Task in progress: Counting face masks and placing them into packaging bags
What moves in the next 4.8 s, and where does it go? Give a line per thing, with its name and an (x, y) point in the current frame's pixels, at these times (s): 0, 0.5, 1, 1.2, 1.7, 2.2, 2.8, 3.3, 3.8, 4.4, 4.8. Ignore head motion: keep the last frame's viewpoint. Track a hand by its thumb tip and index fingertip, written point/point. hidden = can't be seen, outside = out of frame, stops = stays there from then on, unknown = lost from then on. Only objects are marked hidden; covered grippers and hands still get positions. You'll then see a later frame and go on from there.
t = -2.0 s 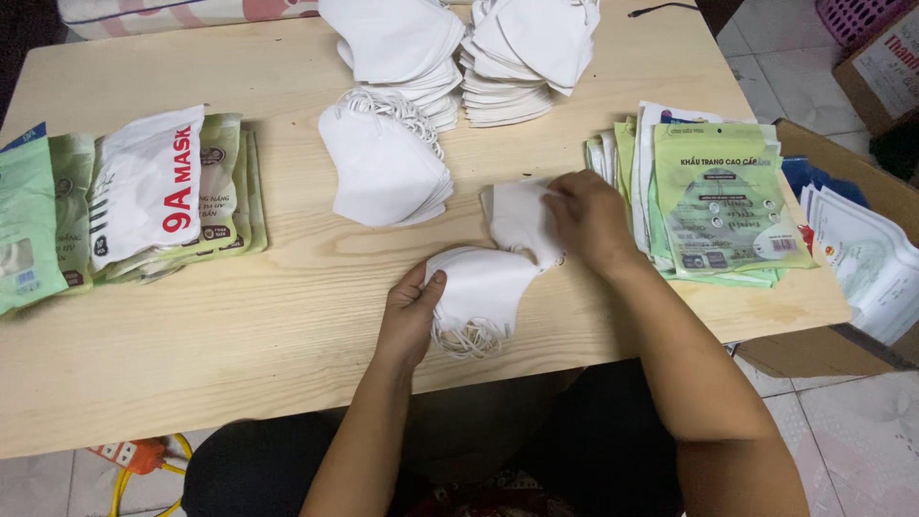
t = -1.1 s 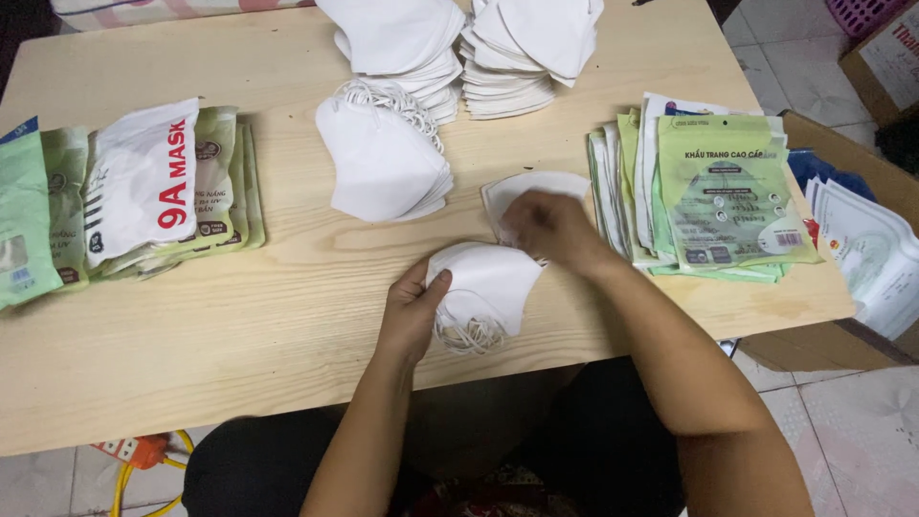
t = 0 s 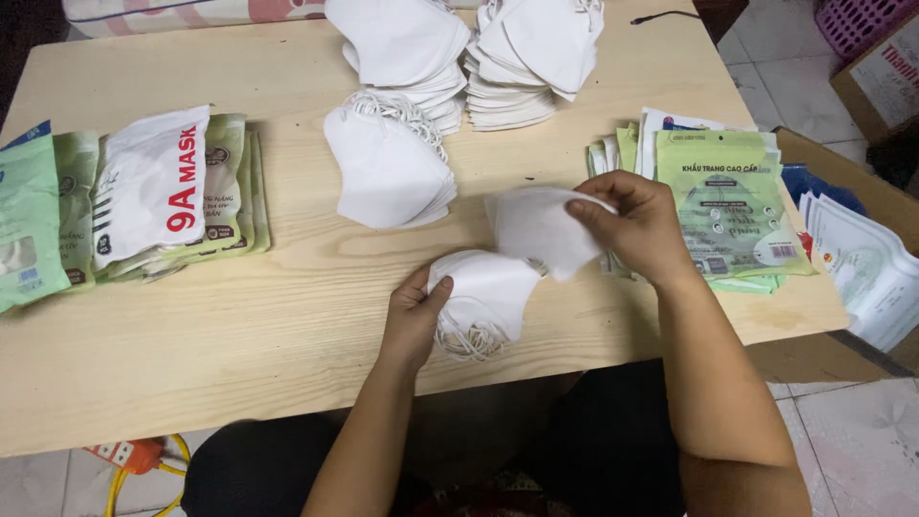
stack of white face masks: (481, 297) (475, 304) (477, 300) (477, 299) (459, 303) (482, 294) (488, 300) (482, 291) (461, 298) (475, 298) (469, 304)
white face mask: (550, 230) (494, 286) (484, 285) (481, 284) (514, 289) (494, 285) (496, 294) (488, 284) hidden hidden hidden
white face mask: hidden (535, 207) (535, 207) (535, 207) (535, 207) (535, 207) (535, 207) (540, 215) (527, 265) (484, 281) (512, 254)
right hand: (574, 209)/(579, 194) (506, 254)/(501, 240) (493, 261)/(495, 248) (498, 256)/(499, 249) (526, 253)/(523, 239) (498, 260)/(496, 251) (531, 224)/(550, 174) (561, 194)/(563, 184) (551, 228)/(556, 206) (508, 250)/(507, 239) (545, 226)/(545, 213)

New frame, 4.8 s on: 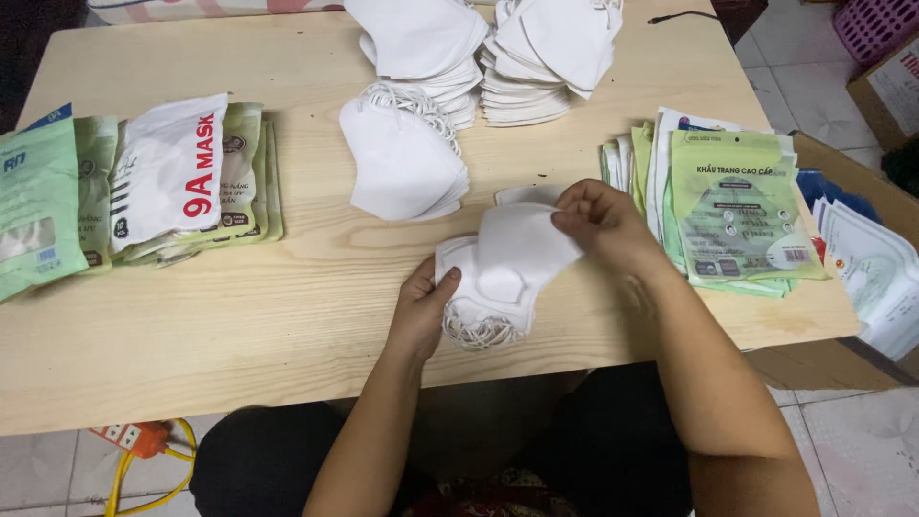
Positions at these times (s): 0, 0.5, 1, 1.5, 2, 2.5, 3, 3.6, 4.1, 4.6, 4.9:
stack of white face masks: (477, 299) (487, 291) (451, 284) (455, 280) (459, 282) (464, 292) (470, 288) (483, 301) (457, 305) (461, 325) (457, 324)
white face mask: (524, 247) (498, 281) hidden hidden hidden hidden hidden hidden hidden hidden hidden
left hand: (458, 266)/(459, 247) (459, 265)/(460, 249) (423, 266)/(390, 229) (396, 244)/(437, 241) (382, 264)/(419, 234) (388, 263)/(418, 235) (454, 271)/(457, 259) (474, 288)/(461, 252) (414, 265)/(439, 252) (422, 254)/(466, 281) (426, 255)/(477, 282)
right hand: (555, 223)/(555, 209) (511, 255)/(510, 246) (500, 305)/(473, 253) (470, 314)/(478, 258) (462, 299)/(469, 245) (465, 285)/(460, 246) (496, 270)/(479, 257) (496, 295)/(488, 262) (450, 323)/(453, 288) (481, 323)/(473, 295) (485, 306)/(477, 259)

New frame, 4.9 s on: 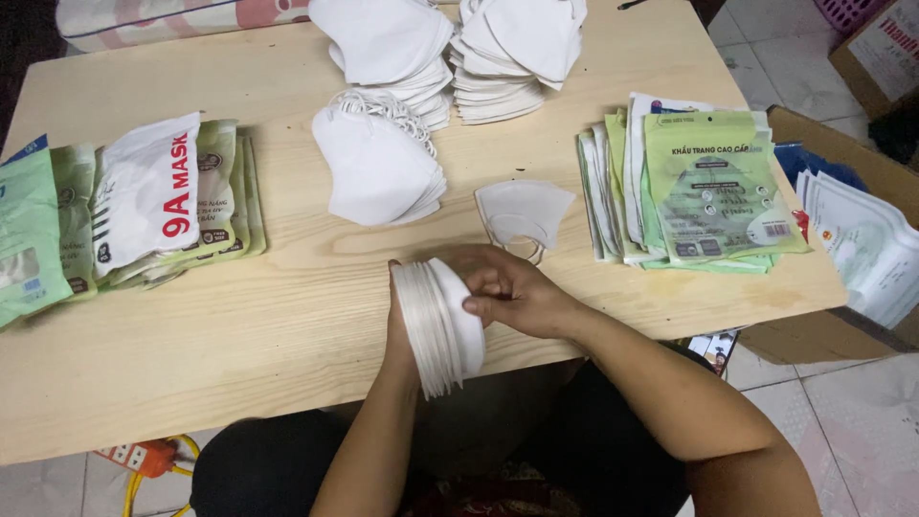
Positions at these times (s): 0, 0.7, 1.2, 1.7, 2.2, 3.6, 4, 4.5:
left hand: (402, 258)/(455, 282) (402, 256)/(451, 276) (397, 255)/(442, 274) (395, 259)/(439, 276) (400, 258)/(438, 273) (405, 257)/(435, 254) (408, 256)/(429, 250) (402, 256)/(425, 250)
right hand: (466, 305)/(456, 258) (453, 327)/(445, 317) (456, 328)/(448, 298) (463, 303)/(446, 245) (456, 322)/(443, 290) (460, 310)/(442, 271) (449, 330)/(439, 278) (460, 297)/(439, 265)

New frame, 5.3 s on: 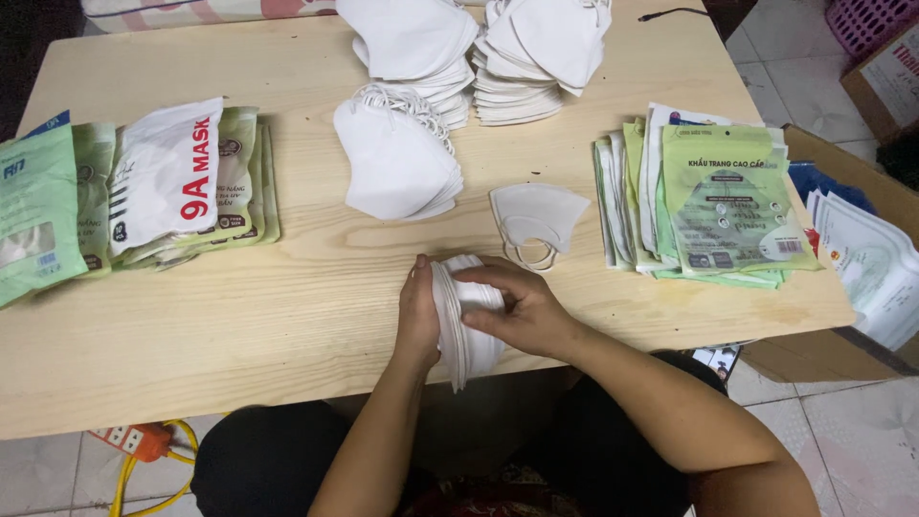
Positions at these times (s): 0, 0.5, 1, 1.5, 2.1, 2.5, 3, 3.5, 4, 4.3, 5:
stack of white face masks: (464, 319) (467, 319) (467, 321) (469, 318) (492, 266) (558, 216) (482, 285) (467, 282) (470, 291) stops
left hand: (422, 253)/(447, 250) (424, 254)/(449, 255) (425, 252)/(454, 266) (426, 252)/(450, 267) (451, 241)/(439, 231) (500, 294)/(501, 272) (476, 320)/(469, 288) (476, 310)/(460, 281) (490, 310)/(464, 278) (484, 316)/(462, 281) (470, 317)/(467, 288)
right hand: (460, 315)/(455, 275) (465, 302)/(455, 274) (475, 293)/(457, 266) (470, 306)/(458, 270) (523, 265)/(514, 202) (579, 232)/(613, 209) (490, 317)/(515, 264) (483, 311)/(508, 262) (500, 305)/(511, 277) (505, 303)/(519, 262) (488, 307)/(502, 282)

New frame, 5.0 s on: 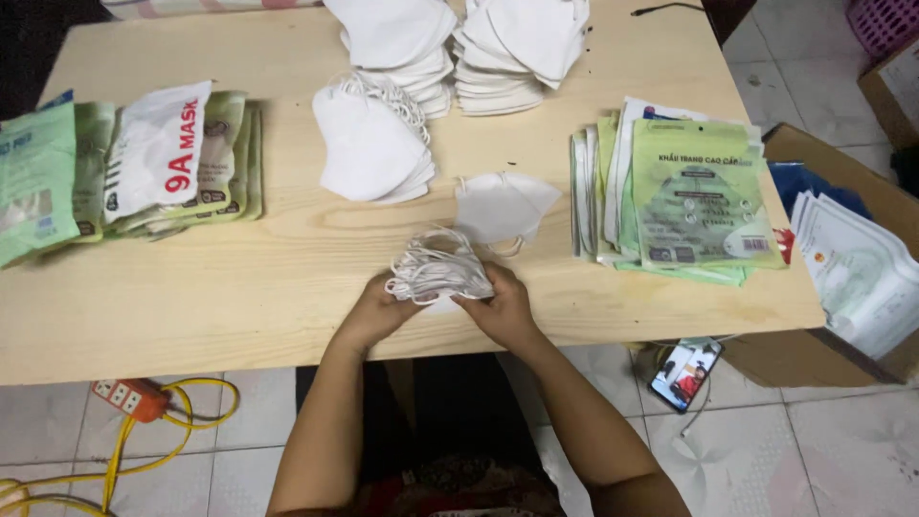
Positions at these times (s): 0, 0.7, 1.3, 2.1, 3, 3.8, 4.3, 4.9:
stack of white face masks: (439, 273) (481, 223) (476, 231) (485, 239) (532, 252) (510, 276) (447, 289) (428, 292)
light green mask packaging bag: (701, 192) (701, 192) (693, 198) (435, 121) (341, 329) (353, 301) (356, 292) (333, 304)
left hand: (434, 303)/(435, 275) (390, 265)/(378, 245) (664, 151)/(652, 118) (305, 184)/(289, 163) (426, 282)/(422, 255) (416, 307)/(414, 277) (422, 290)/(415, 272) (386, 286)/(385, 280)
right hand: (451, 294)/(466, 270) (495, 254)/(497, 228) (512, 250)/(516, 234) (493, 255)/(491, 241) (535, 271)/(550, 257) (513, 287)/(523, 267) (454, 300)/(456, 277) (448, 313)/(446, 279)

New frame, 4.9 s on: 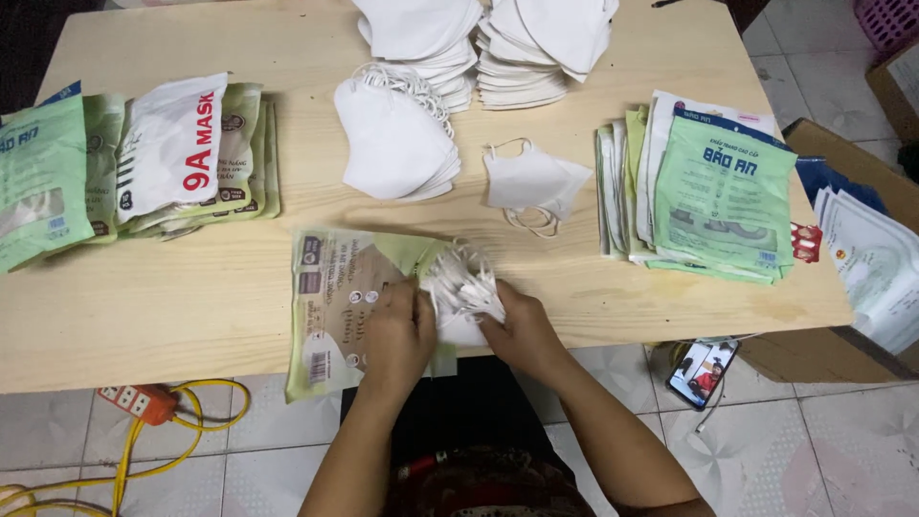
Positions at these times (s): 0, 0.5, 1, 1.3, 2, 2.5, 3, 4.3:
stack of white face masks: (461, 296) (459, 308) (419, 323) (417, 329) (450, 347) (454, 363) (417, 335) hidden
light green mask packaging bag: (366, 310) (387, 294) (420, 312) (434, 324) (463, 318) (448, 346) (428, 308) (153, 142)
left hand: (421, 291)/(419, 285) (434, 305)/(432, 290) (489, 347)/(481, 313) (500, 367)/(502, 337) (394, 324)/(410, 332) (405, 326)/(410, 316) (430, 364)/(420, 332) (483, 225)/(476, 200)
right hand: (482, 317)/(478, 282) (460, 330)/(458, 313) (465, 324)/(456, 317) (458, 335)/(447, 329) (572, 267)/(577, 246) (497, 312)/(493, 312) (492, 277)/(484, 268) (517, 201)/(514, 194)

